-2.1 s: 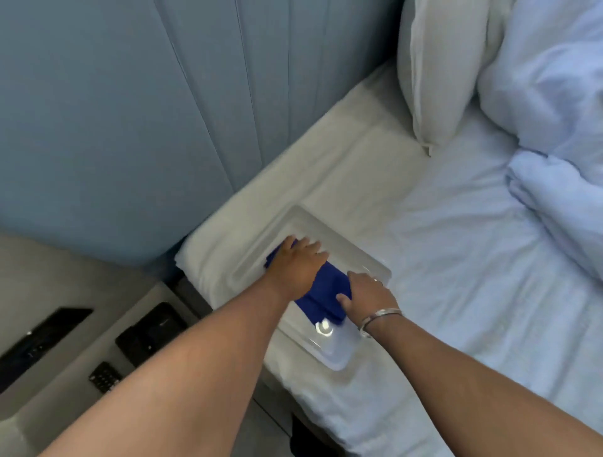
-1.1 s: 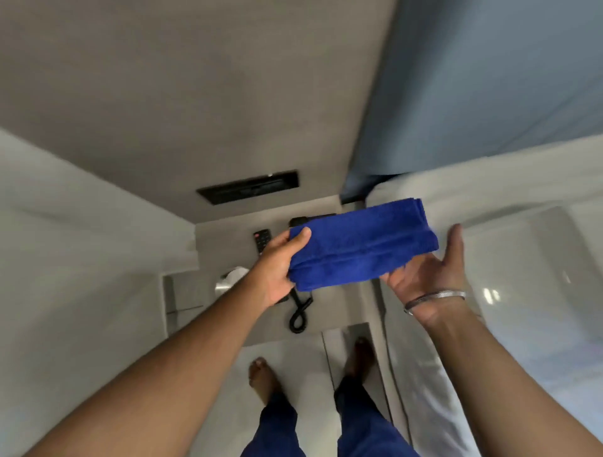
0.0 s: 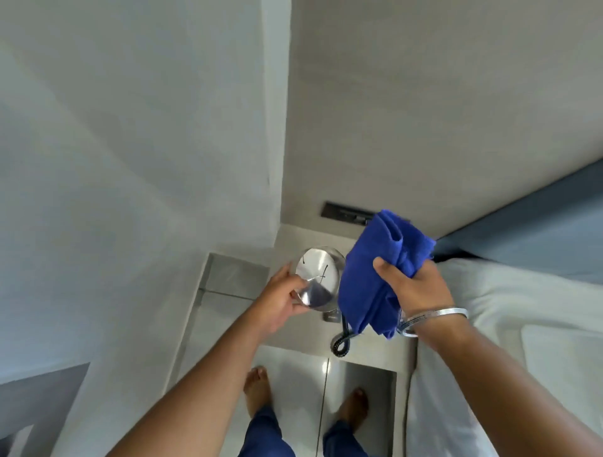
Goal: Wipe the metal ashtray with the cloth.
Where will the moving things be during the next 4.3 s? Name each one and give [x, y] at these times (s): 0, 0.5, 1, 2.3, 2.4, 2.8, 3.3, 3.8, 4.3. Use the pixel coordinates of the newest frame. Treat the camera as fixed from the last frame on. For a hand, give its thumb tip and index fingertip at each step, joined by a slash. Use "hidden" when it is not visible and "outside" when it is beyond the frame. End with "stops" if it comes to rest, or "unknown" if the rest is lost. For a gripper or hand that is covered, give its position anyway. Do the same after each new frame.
round metal ashtray: [318, 278] [432, 286] hidden hidden hidden hidden hidden hidden hidden
left hand: [307, 282]/[309, 263] [294, 116]/[409, 96] [454, 140]/outside unknown
right hand: [382, 252]/[388, 261] [500, 181]/[418, 4] unknown

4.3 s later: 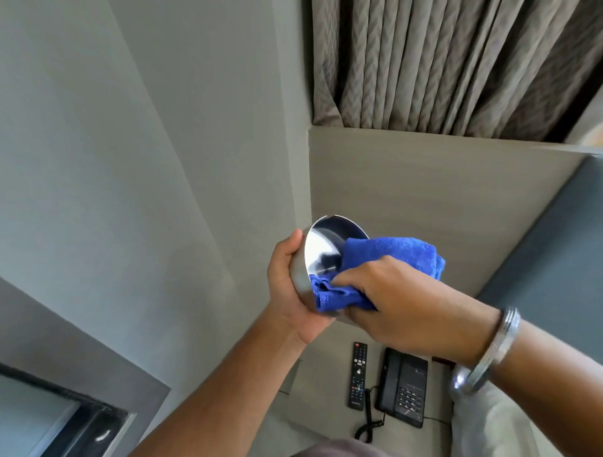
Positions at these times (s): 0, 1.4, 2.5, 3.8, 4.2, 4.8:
blue cloth: [382, 256] [366, 298] [347, 277] [310, 310] [360, 249] [422, 286]
round metal ashtray: [329, 256] [343, 236] [359, 249] [308, 257] [288, 251] [331, 247]
left hand: [307, 237]/[349, 243] [355, 226]/[366, 194] [346, 225]/[382, 212] [290, 245]/[328, 235] [276, 227]/[321, 214] [308, 227]/[353, 220]
right hand: [346, 301]/[360, 311] [357, 233]/[345, 253] [359, 273]/[381, 290] [298, 280]/[301, 299] [364, 223]/[372, 234] [402, 227]/[405, 246]

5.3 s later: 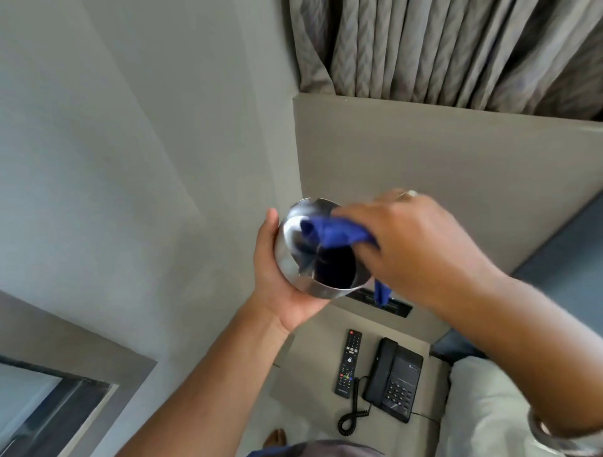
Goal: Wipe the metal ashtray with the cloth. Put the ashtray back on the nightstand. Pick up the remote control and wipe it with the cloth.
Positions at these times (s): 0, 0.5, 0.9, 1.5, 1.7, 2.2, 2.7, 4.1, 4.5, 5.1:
blue cloth: [339, 234] [323, 277] [311, 312] [378, 283] [387, 315] [378, 348] [394, 350] [271, 200] [254, 251] [288, 249]
round metal ashtray: [320, 251] [317, 234] [320, 224] [311, 286] [315, 319] [317, 353] stops
black remote control: [349, 363] [349, 363] [349, 363] [349, 363] [349, 363] [349, 363] [349, 364] hidden hidden [217, 120]
left hand: [296, 211]/[349, 219] [319, 220]/[347, 192] [329, 234]/[354, 189] [293, 258]/[327, 271] [305, 303]/[315, 306] [314, 342]/[307, 347] [362, 341]/[347, 336] unknown
right hand: [365, 237]/[351, 238] [346, 282]/[340, 289] [321, 241]/[304, 234] [383, 275]/[380, 279] [393, 317]/[389, 316] [385, 349]/[388, 346] [405, 355]/[407, 352] [294, 249]/[279, 235] [244, 288]/[252, 212] [290, 218]/[253, 171]

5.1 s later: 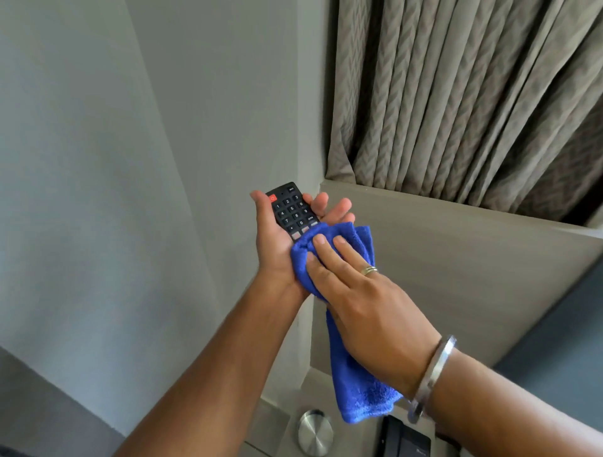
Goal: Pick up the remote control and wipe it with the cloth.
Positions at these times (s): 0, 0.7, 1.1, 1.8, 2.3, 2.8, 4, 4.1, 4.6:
blue cloth: [345, 325] [447, 312] [364, 319] [390, 336] [360, 340] [353, 333] [376, 359] [388, 365] [380, 367]
black remote control: [294, 213] [301, 228] [311, 223] [300, 229] [312, 233] [310, 227] [311, 247] [314, 252] [311, 236]
left hand: [266, 189]/[321, 204] [245, 161]/[302, 178] [264, 156]/[321, 178] [235, 151]/[295, 173] [258, 142]/[316, 173] [254, 130]/[317, 163] [255, 160]/[314, 186] [253, 168]/[310, 190] [247, 152]/[307, 176]
right hand: [344, 295]/[314, 253] [444, 256]/[410, 219] [360, 280]/[326, 232] [365, 272]/[336, 244] [350, 298]/[327, 280] [361, 286]/[337, 267] [369, 312]/[342, 284] [379, 329]/[345, 299] [369, 320]/[341, 301]

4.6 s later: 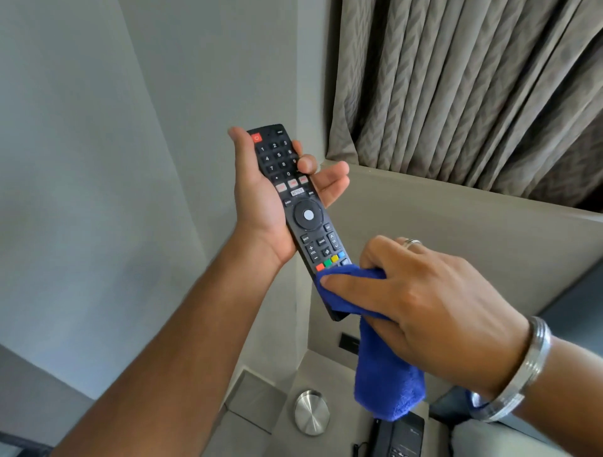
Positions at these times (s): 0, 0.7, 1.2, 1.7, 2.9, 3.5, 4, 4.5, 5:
blue cloth: [382, 363] [389, 340] [431, 333] [376, 354] [420, 385] [385, 453] [366, 324] [424, 396] [407, 416]
black remote control: [309, 221] [318, 219] [301, 229] [317, 224] [289, 244] [303, 191] [325, 206] [322, 255] [329, 273]
left hand: [238, 125]/[306, 153] [245, 118]/[317, 154] [235, 131]/[298, 165] [245, 132]/[317, 161] [233, 145]/[309, 177] [221, 56]/[302, 110] [284, 108]/[360, 154] [277, 143]/[343, 177] [281, 159]/[345, 192]
right hand: [371, 312]/[341, 291] [392, 296]/[359, 277] [415, 277]/[389, 270] [384, 316]/[348, 292] [402, 313]/[369, 280] [383, 416]/[355, 386] [359, 257]/[328, 223] [404, 341]/[357, 328] [394, 364]/[345, 341]

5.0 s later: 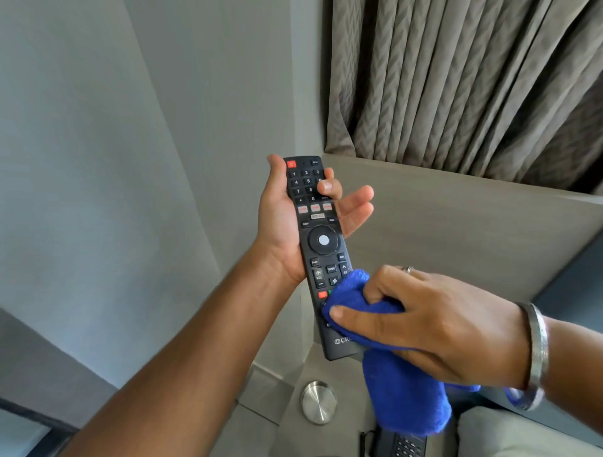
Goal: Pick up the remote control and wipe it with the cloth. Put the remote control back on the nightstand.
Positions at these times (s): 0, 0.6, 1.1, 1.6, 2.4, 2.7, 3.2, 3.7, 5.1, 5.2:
blue cloth: [396, 372] [391, 386] [405, 251] [385, 391] [368, 407] [390, 421] [393, 380] [375, 416] [430, 430] [425, 410]
black remote control: [325, 252] [329, 259] [353, 278] [309, 241] [321, 249] [307, 247] [325, 253] [327, 247] [358, 410] [356, 414]
left hand: [279, 148]/[337, 176] [284, 159]/[341, 185] [323, 171]/[390, 184] [259, 153]/[312, 171] [260, 161]/[321, 173] [244, 160]/[304, 173] [271, 158]/[332, 177] [274, 157]/[332, 175] [364, 376]/[359, 384] [369, 380]/[364, 376]
right hand: [384, 329]/[339, 310] [377, 343]/[338, 313] [382, 192]/[361, 167] [390, 361]/[347, 327] [351, 336]/[330, 316] [367, 354]/[350, 340] [379, 339]/[367, 329] [381, 347]/[364, 335] [436, 413]/[442, 413] [425, 403]/[434, 400]

